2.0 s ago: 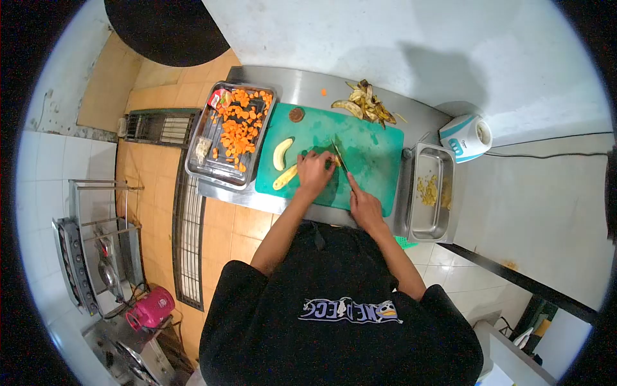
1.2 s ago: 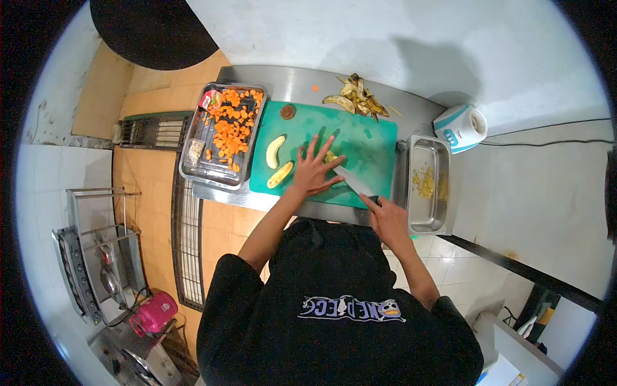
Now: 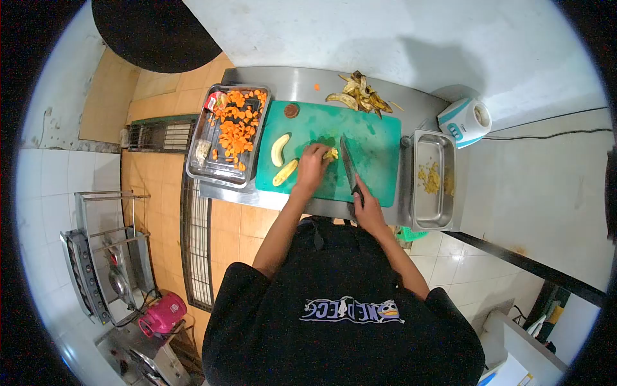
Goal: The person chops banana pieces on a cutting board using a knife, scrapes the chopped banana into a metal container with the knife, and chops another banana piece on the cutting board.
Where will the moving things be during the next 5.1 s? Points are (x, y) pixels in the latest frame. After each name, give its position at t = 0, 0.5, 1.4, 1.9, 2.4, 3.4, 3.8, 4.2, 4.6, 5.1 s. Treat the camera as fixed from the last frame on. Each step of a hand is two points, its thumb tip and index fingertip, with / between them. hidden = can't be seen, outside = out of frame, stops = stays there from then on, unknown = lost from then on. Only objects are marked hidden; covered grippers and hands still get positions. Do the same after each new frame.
black-handled kitchen knife: (350, 171) (343, 163) (349, 174) (344, 165) (345, 170) (340, 160) (345, 171) (345, 167) (348, 168) (353, 183)
right hand: (356, 195)/(356, 174) (350, 190)/(351, 168) (360, 207)/(359, 181) (353, 189)/(351, 167) (353, 200)/(351, 175) (348, 193)/(345, 167) (358, 203)/(352, 174) (355, 198)/(352, 173) (361, 197)/(357, 173) (366, 202)/(360, 179)

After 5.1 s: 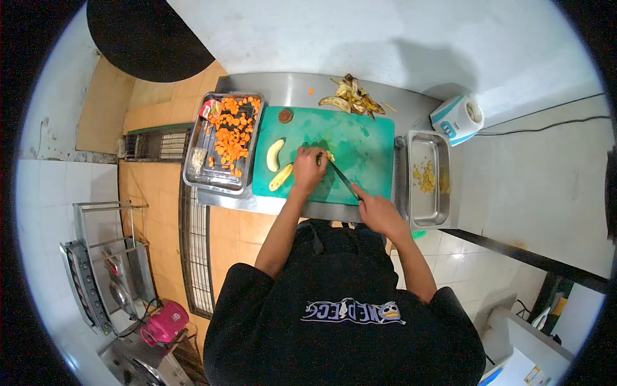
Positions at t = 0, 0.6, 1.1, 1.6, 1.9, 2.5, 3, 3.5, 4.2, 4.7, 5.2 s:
black-handled kitchen knife: (348, 184) (347, 185) (345, 184) (338, 177) (339, 171) (338, 174) (338, 174) (336, 171) (346, 178) (341, 174) (335, 174)
right hand: (362, 203)/(355, 181) (360, 202)/(353, 179) (359, 204)/(353, 181) (348, 204)/(344, 180) (351, 197)/(347, 173) (349, 200)/(345, 177) (348, 200)/(344, 176) (348, 199)/(345, 174) (357, 205)/(355, 181) (350, 201)/(348, 179) (348, 199)/(343, 176)

